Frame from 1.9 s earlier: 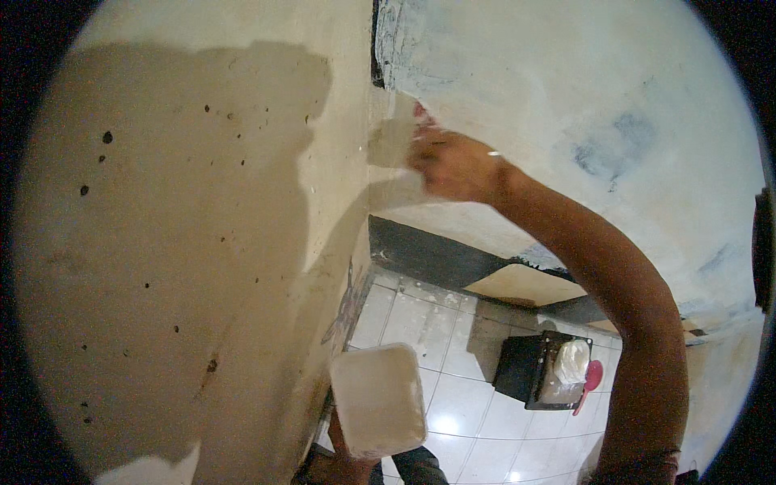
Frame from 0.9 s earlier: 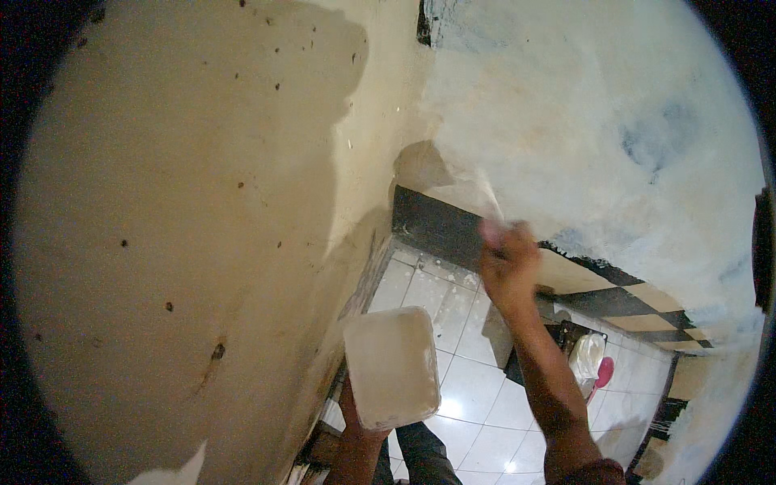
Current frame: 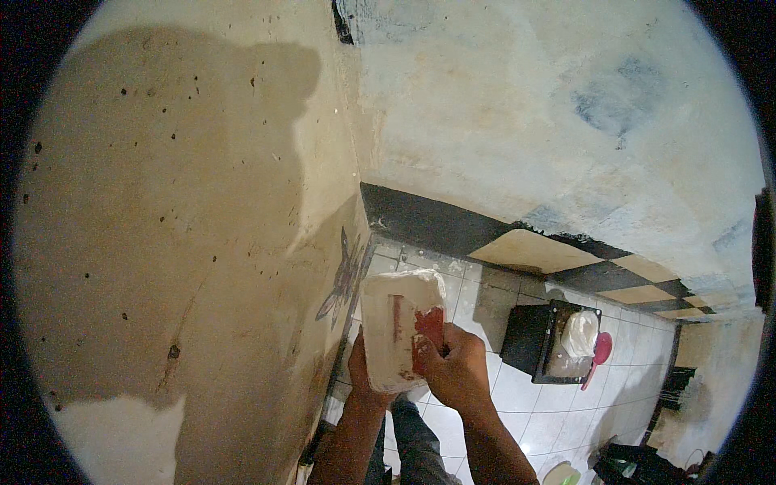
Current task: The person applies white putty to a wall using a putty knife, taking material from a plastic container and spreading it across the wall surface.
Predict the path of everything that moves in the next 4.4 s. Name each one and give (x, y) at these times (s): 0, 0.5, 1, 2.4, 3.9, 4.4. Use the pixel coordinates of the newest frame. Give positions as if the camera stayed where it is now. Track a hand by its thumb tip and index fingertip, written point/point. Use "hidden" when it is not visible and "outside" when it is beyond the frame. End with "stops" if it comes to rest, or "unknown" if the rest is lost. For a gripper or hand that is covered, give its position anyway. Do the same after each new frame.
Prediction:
white plastic putty container: (398, 330) (409, 318) (388, 288) (370, 292) (361, 319) (360, 323)
red putty knife: (416, 330) (428, 311) (447, 279) (400, 163) (385, 111) (411, 184)
left hand: (363, 328)/(394, 310) (371, 315)/(402, 299) (347, 294)/(381, 266) (327, 295)/(354, 271) (326, 323)/(348, 303) (322, 330)/(344, 311)
right hand: (418, 338)/(422, 335) (436, 314)/(429, 315) (469, 291)/(459, 291) (408, 169)/(401, 166) (386, 118)/(382, 117) (403, 179)/(402, 180)

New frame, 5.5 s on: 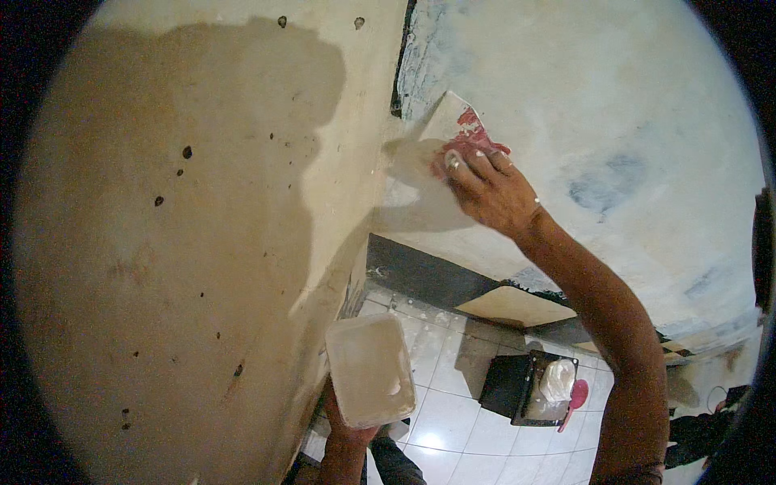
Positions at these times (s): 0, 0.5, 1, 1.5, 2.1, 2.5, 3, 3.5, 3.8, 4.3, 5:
white plastic putty container: (370, 370) (367, 373) (365, 375) (362, 372) (368, 371) (354, 384) (367, 384) (361, 389) (363, 390) (371, 384) (370, 381)
red putty knife: (458, 133) (480, 168) (454, 219) (389, 224) (506, 77) (417, 230) (427, 216) (453, 238) (380, 228) (400, 176) (526, 194)
left hand: (333, 373)/(359, 351) (328, 375)/(355, 353) (331, 382)/(354, 361) (330, 382)/(353, 359) (330, 376)/(355, 353) (319, 392)/(342, 371) (327, 388)/(353, 369) (321, 397)/(344, 377) (322, 394)/(348, 373) (336, 390)/(362, 370) (335, 384)/(358, 363)
right hand: (471, 199)/(446, 172) (479, 225)/(466, 207) (441, 249)/(429, 228) (398, 265)/(390, 250) (501, 140)/(499, 106) (400, 251)/(405, 232) (420, 261)/(411, 241) (449, 275)/(440, 254) (370, 268)/(364, 254) (418, 226)/(392, 213) (527, 225)/(517, 207)

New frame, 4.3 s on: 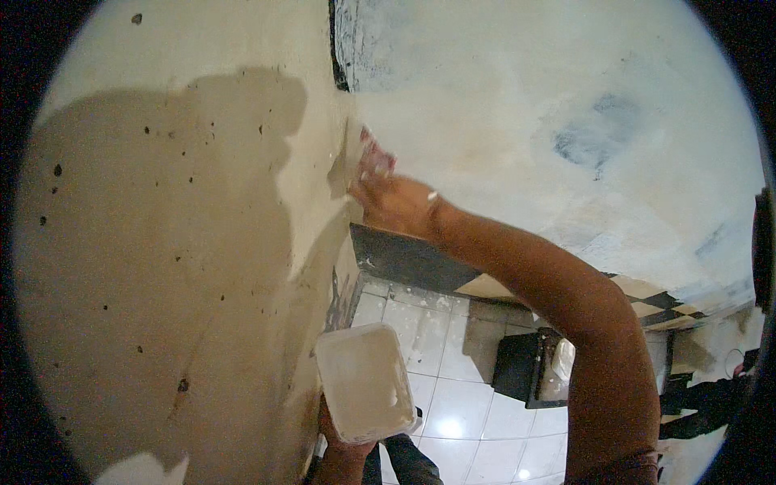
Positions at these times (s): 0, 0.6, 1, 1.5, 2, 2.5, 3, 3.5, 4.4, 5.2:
white plastic putty container: (365, 383) (363, 380) (363, 374) (359, 374) (362, 369) (365, 369) (370, 369) (369, 377) (386, 365) (492, 379)
red putty knife: (373, 158) (510, 156) outside (447, 222) (450, 209) (473, 170) (570, 57) (474, 272) (525, 299) (574, 378)
left hand: (328, 392)/(354, 368) (326, 386)/(349, 362) (323, 379)/(349, 356) (323, 373)/(346, 353) (324, 375)/(349, 355) (327, 377)/(355, 356) (330, 372)/(356, 351) (328, 376)/(356, 357) (343, 366)/(373, 346) (473, 394)/(506, 329)
right hand: (399, 208)/(370, 197) (516, 192)/(501, 172) (485, 33)/(471, 14) (438, 254)/(436, 233) (424, 243)/(428, 229) (444, 211)/(438, 198) (535, 94)/(533, 73) (462, 299)/(459, 280) (519, 329)/(523, 310) (606, 387)/(599, 375)

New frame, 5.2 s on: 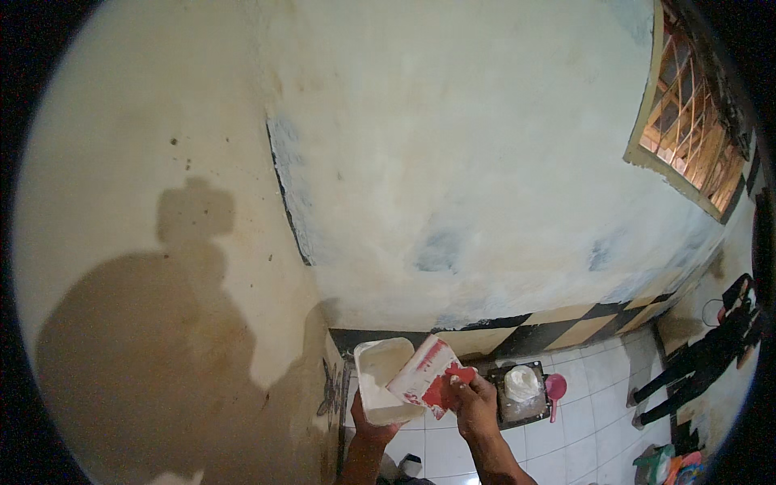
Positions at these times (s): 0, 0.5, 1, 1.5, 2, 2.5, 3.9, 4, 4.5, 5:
white plastic putty container: (386, 381) (404, 382) (402, 396) (405, 391) (427, 389) (443, 391) (434, 386) (434, 383) (437, 380) (440, 380)
red putty knife: (432, 377) (450, 384) (442, 393) (429, 388) (437, 380) (446, 380) (461, 375) (462, 376) (464, 369) (479, 361)
left hand: (373, 384)/(391, 361) (371, 389)/(410, 374) (367, 397)/(413, 382) (368, 389)/(415, 375) (386, 386)/(431, 378) (405, 384)/(449, 379) (392, 385)/(440, 371) (392, 383)/(439, 369) (392, 382)/(438, 367) (399, 378)/(445, 364)
right hand: (455, 380)/(451, 375) (472, 377)/(464, 374) (468, 387)/(459, 386) (448, 368)/(449, 375) (454, 363)/(455, 370) (457, 358)/(460, 369) (481, 359)/(473, 365) (482, 359)/(473, 363) (487, 361)/(480, 362) (507, 357)/(495, 356)

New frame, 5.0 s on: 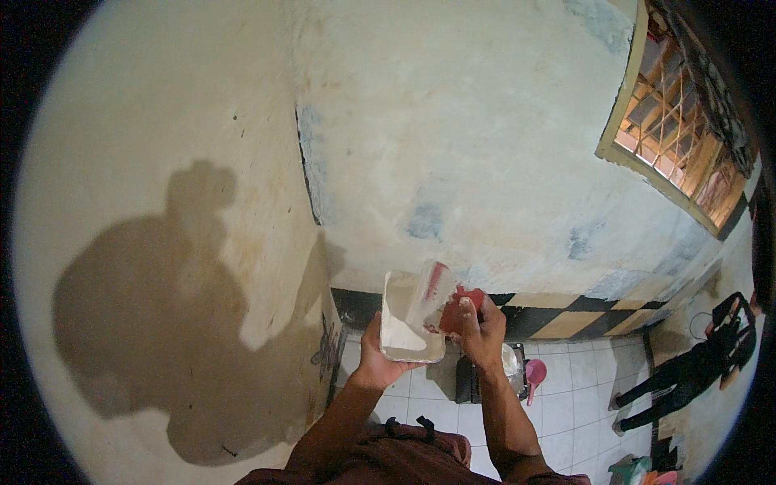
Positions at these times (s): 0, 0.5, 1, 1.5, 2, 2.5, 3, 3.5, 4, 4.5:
white plastic putty container: (412, 318) (401, 305) (368, 269) (349, 262) (333, 260) (331, 259) (326, 260) (334, 262) stops
red putty knife: (444, 302) (446, 284) (427, 126) outside outside outside outside outside outside (346, 26)
left hand: (379, 310)/(418, 307) (367, 298)/(407, 296) (336, 265)/(370, 258) (319, 262)/(350, 251) (301, 266)/(331, 251) (314, 271)/(325, 251) (292, 267)/(321, 249) (302, 267)/(332, 252) stops
right hand: (466, 300)/(459, 301) (469, 282)/(459, 278) (447, 128)/(441, 121) outside (361, 9)/outside outside outside outside outside (361, 32)/(344, 15)

